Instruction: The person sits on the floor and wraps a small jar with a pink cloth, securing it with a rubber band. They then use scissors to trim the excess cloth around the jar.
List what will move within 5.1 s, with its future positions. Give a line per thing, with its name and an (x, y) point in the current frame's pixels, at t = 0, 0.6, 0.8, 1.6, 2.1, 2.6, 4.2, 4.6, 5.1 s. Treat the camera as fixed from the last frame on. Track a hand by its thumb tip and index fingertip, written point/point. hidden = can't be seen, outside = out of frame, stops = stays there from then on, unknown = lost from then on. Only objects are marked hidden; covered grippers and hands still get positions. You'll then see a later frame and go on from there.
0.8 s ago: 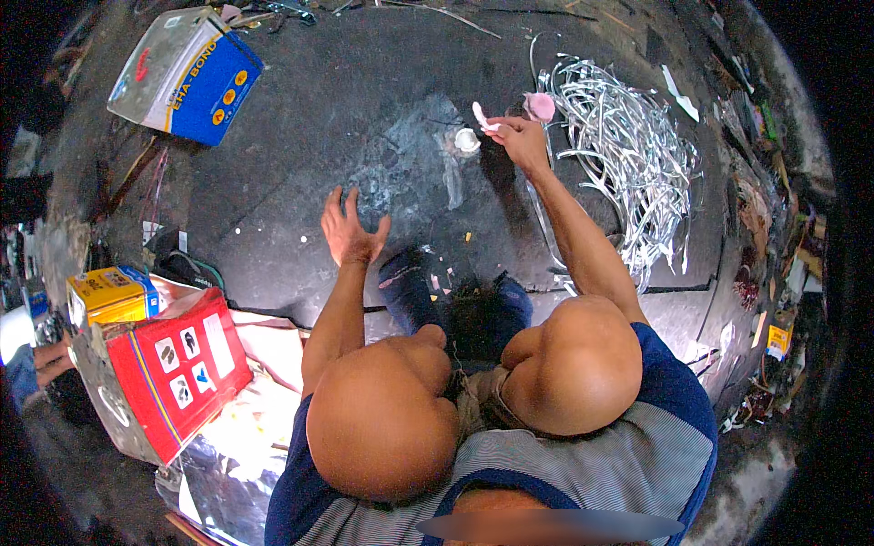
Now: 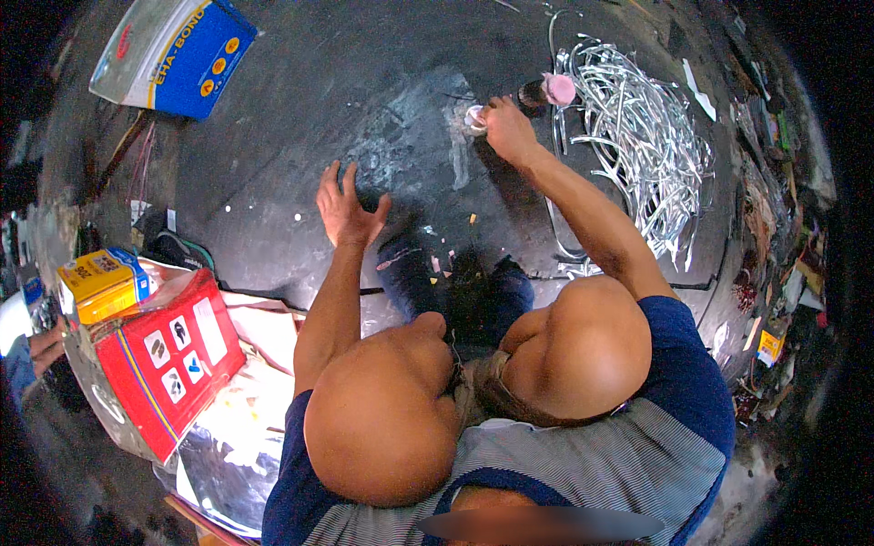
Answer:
small pink cloth: (479, 117) (477, 119) (477, 118) (479, 117) (473, 114) (474, 115) (502, 117) (479, 116) (473, 113)
right hand: (486, 122)/(483, 118) (469, 123)/(484, 123) (474, 123)/(484, 119) (488, 119)/(488, 115) (486, 117)/(485, 111) (484, 119)/(486, 117) (507, 118)/(505, 116) (495, 117)/(496, 111) (486, 116)/(487, 111)

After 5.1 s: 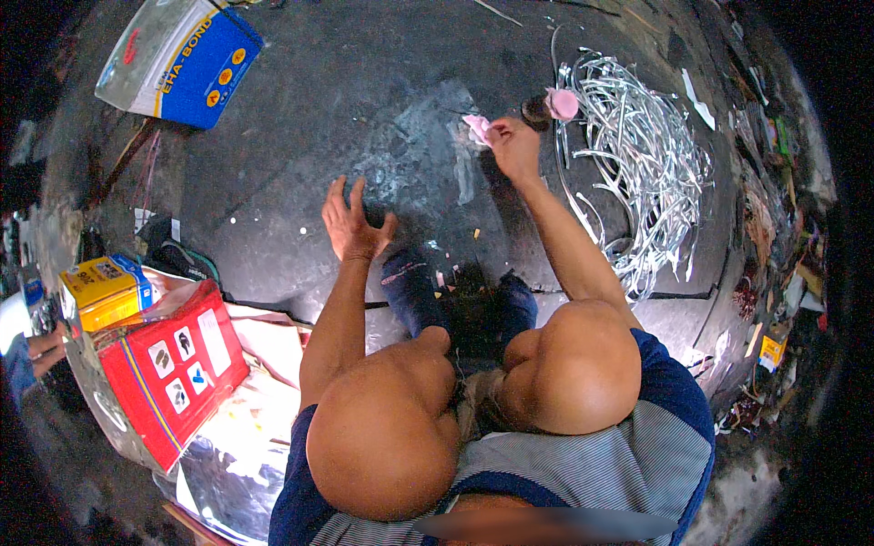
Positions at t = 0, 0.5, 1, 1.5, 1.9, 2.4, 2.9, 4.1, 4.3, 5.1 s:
small pink cloth: (478, 128) (475, 127) (477, 128) (485, 127) (483, 132) (471, 129) (443, 205) (476, 116) (480, 116) (481, 122)
right hand: (490, 131)/(491, 126) (478, 137)/(484, 133) (485, 128)/(486, 126) (485, 137)/(487, 131) (481, 133)/(485, 129) (475, 135)/(479, 133) (449, 200)/(452, 198) (480, 125)/(487, 122) (481, 126)/(491, 124) (482, 134)/(496, 126)

